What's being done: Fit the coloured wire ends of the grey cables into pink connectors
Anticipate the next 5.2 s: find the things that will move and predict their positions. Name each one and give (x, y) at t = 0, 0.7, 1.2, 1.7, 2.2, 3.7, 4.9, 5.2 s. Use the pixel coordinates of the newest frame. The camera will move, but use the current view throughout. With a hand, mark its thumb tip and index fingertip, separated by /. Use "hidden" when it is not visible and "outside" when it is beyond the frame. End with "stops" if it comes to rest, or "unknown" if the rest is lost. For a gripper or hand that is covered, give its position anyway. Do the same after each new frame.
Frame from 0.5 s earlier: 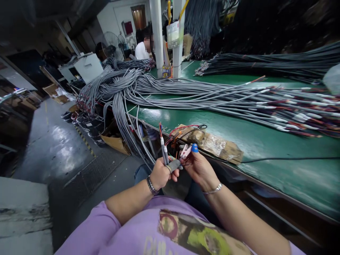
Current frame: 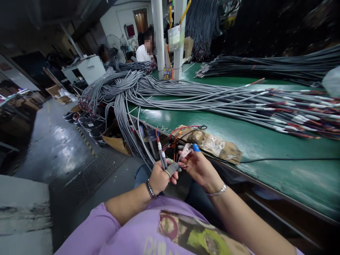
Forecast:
grey cables with coloured wire ends: (163, 157) (168, 156) (167, 158) (175, 167) (165, 156) (164, 160) (167, 153) (169, 153)
left hand: (179, 162)/(177, 171) (179, 160)/(176, 166) (177, 164)/(175, 170) (186, 177)/(181, 180) (181, 164)/(177, 173) (177, 164)/(174, 171) (182, 159)/(178, 166) (183, 160)/(179, 166)
right hand: (193, 144)/(184, 150) (192, 144)/(186, 148) (197, 155)/(183, 159) (179, 168)/(179, 170) (199, 148)/(186, 154) (181, 166)/(182, 169) (193, 146)/(185, 153) (193, 145)/(186, 150)

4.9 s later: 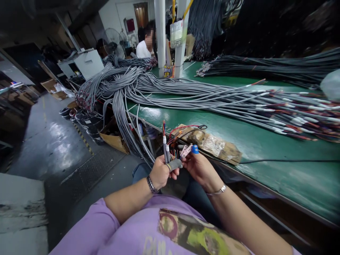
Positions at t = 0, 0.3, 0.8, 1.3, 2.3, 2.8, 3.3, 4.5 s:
grey cables with coloured wire ends: (166, 152) (169, 152) (165, 157) (163, 158) (165, 154) (159, 157) (167, 162) (177, 169)
left hand: (182, 159)/(177, 165) (183, 159)/(178, 166) (179, 163)/(173, 169) (179, 168)/(177, 169) (182, 163)/(180, 162) (175, 165)/(177, 165) (178, 172)/(181, 170) (184, 182)/(182, 183)
right hand: (193, 146)/(185, 152) (193, 145)/(186, 149) (186, 164)/(182, 166) (183, 161)/(183, 168) (194, 143)/(183, 148) (200, 151)/(190, 156) (190, 169)/(186, 167) (186, 178)/(186, 179)

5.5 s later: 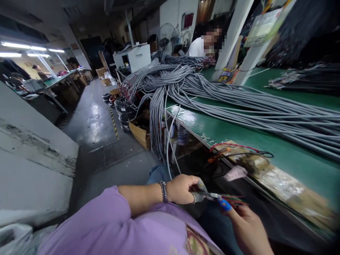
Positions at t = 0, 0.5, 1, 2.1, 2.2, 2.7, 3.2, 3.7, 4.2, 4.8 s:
grey cables with coloured wire ends: (207, 195) (202, 191) (203, 185) (195, 187) (194, 185) (195, 185) (194, 181) (198, 186) (195, 184) (193, 181)
left hand: (206, 200)/(206, 195) (213, 195)/(209, 199) (209, 187)/(207, 191) (211, 199)/(198, 196) (210, 196)/(199, 195) (212, 195)/(202, 194) (212, 188)/(202, 189) (216, 194)/(205, 197) (213, 192)/(203, 195) (208, 187)/(201, 187)
right hand: (218, 200)/(219, 199) (219, 202)/(219, 204) (221, 200)/(221, 203) (232, 192)/(220, 199) (223, 194)/(214, 195) (206, 186)/(206, 189) (213, 186)/(214, 193) (212, 186)/(210, 189) (213, 187)/(211, 193) (211, 193)/(213, 201)

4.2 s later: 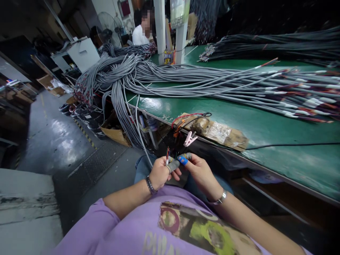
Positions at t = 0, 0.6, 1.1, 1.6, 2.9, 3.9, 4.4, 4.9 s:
grey cables with coloured wire ends: (168, 161) (166, 159) (168, 162) (169, 163) (172, 150) (170, 152) (170, 155) (168, 152)
left hand: (181, 161)/(176, 167) (177, 159)/(174, 162) (182, 162)/(176, 168) (182, 162)/(177, 170) (186, 153)/(181, 157) (184, 150)/(180, 156) (184, 154)/(179, 160) (181, 149)/(178, 155)
right hand: (179, 157)/(181, 162) (180, 163)/(184, 168) (184, 160)/(181, 160) (181, 159)/(182, 163) (198, 132)/(187, 140) (196, 133)/(187, 139) (203, 134)/(188, 139) (197, 134)/(189, 140)

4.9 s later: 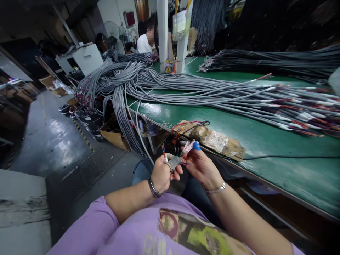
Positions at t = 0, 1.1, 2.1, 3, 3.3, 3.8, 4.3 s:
grey cables with coloured wire ends: (167, 159) (177, 175) (173, 159) (166, 162) (168, 166) (166, 166) (163, 163)
left hand: (179, 156)/(177, 162) (193, 180)/(183, 180) (187, 159)/(181, 164) (178, 160)/(174, 165) (183, 171)/(180, 175) (179, 165)/(174, 170) (176, 162)/(171, 167)
right hand: (196, 142)/(188, 148) (184, 161)/(187, 165) (195, 142)/(188, 147) (182, 168)/(182, 165) (181, 166)/(180, 167) stops

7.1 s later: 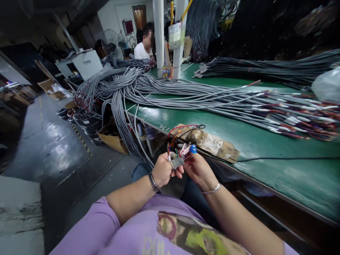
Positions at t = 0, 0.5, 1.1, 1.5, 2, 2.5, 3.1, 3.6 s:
left hand: (186, 159)/(179, 162) (186, 162)/(178, 166) (186, 164)/(178, 168) (184, 161)/(177, 166) (186, 160)/(178, 165) (185, 161)/(178, 165) (183, 164)/(175, 168) (180, 160)/(173, 165)

